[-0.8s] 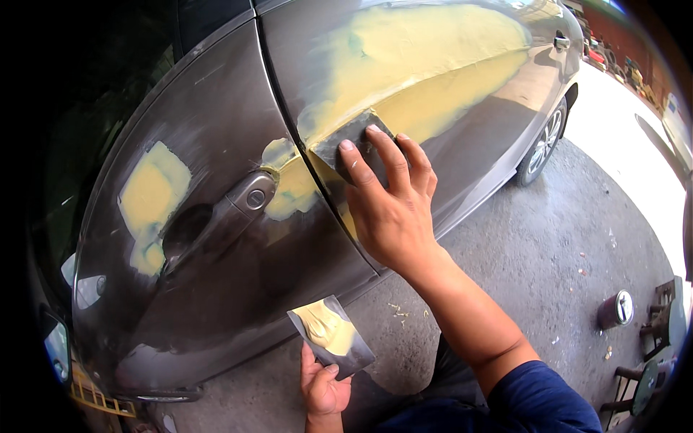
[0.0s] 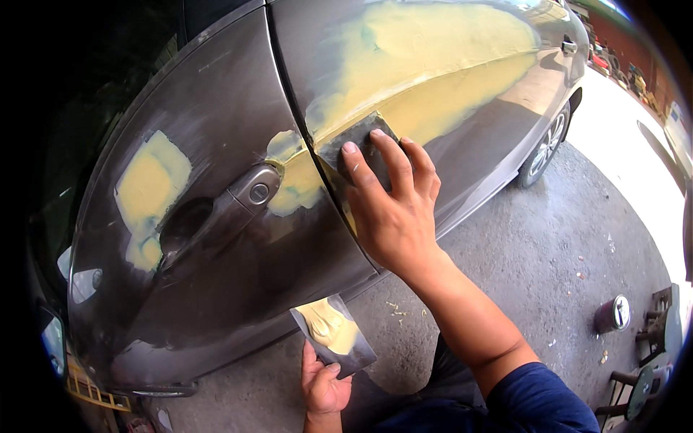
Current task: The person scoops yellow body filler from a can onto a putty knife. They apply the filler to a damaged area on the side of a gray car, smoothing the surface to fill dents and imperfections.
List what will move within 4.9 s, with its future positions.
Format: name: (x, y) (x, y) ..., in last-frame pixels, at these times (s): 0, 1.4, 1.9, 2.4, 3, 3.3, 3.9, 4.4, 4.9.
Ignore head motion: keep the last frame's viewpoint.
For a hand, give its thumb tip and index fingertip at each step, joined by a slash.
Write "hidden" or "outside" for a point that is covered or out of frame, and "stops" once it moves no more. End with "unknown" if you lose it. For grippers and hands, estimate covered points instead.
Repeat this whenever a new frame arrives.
metal putty plate with a mound of yellow filler: (334, 336) (322, 319) (301, 310) (319, 316) (320, 317) (319, 314) (304, 307) stops
thin dark metal putty spreader: (357, 149) (377, 219) (408, 242) (361, 175) (366, 198) (372, 211) (396, 240) (373, 188) (381, 212)
left hand: (337, 370)/(318, 321) (326, 358)/(304, 305) (314, 356)/(281, 300) (329, 359)/(300, 303) (328, 359)/(303, 305) (327, 354)/(301, 301) (317, 353)/(285, 296) unknown
right hand: (363, 189)/(350, 152) (383, 262)/(372, 223) (414, 275)/(404, 239) (390, 202)/(364, 163) (389, 218)/(370, 188) (395, 229)/(374, 202) (413, 276)/(400, 233) (392, 219)/(365, 196) (395, 251)/(376, 220)

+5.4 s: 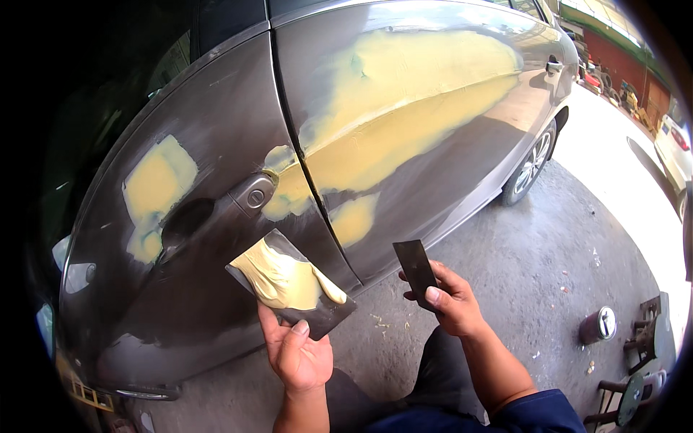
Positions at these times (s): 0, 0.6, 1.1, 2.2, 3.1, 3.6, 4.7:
metal putty plate with a mound of yellow filler: (290, 284) (380, 271) (373, 339) (340, 319) hidden hidden hidden
thin dark metal putty spreader: (417, 273) (404, 321) (388, 311) (366, 111) (340, 129) (334, 136) (353, 163)
left hand: (305, 330)/(270, 274) (369, 321)/(368, 281) (357, 333)/(361, 300) (337, 347)/(325, 308) unknown
right hand: (426, 294)/(414, 263) (409, 304)/(403, 281) (434, 324)/(405, 316) (387, 147)/(374, 103) (354, 172)/(336, 130) (347, 176)/(331, 136) (356, 203)/(337, 163)

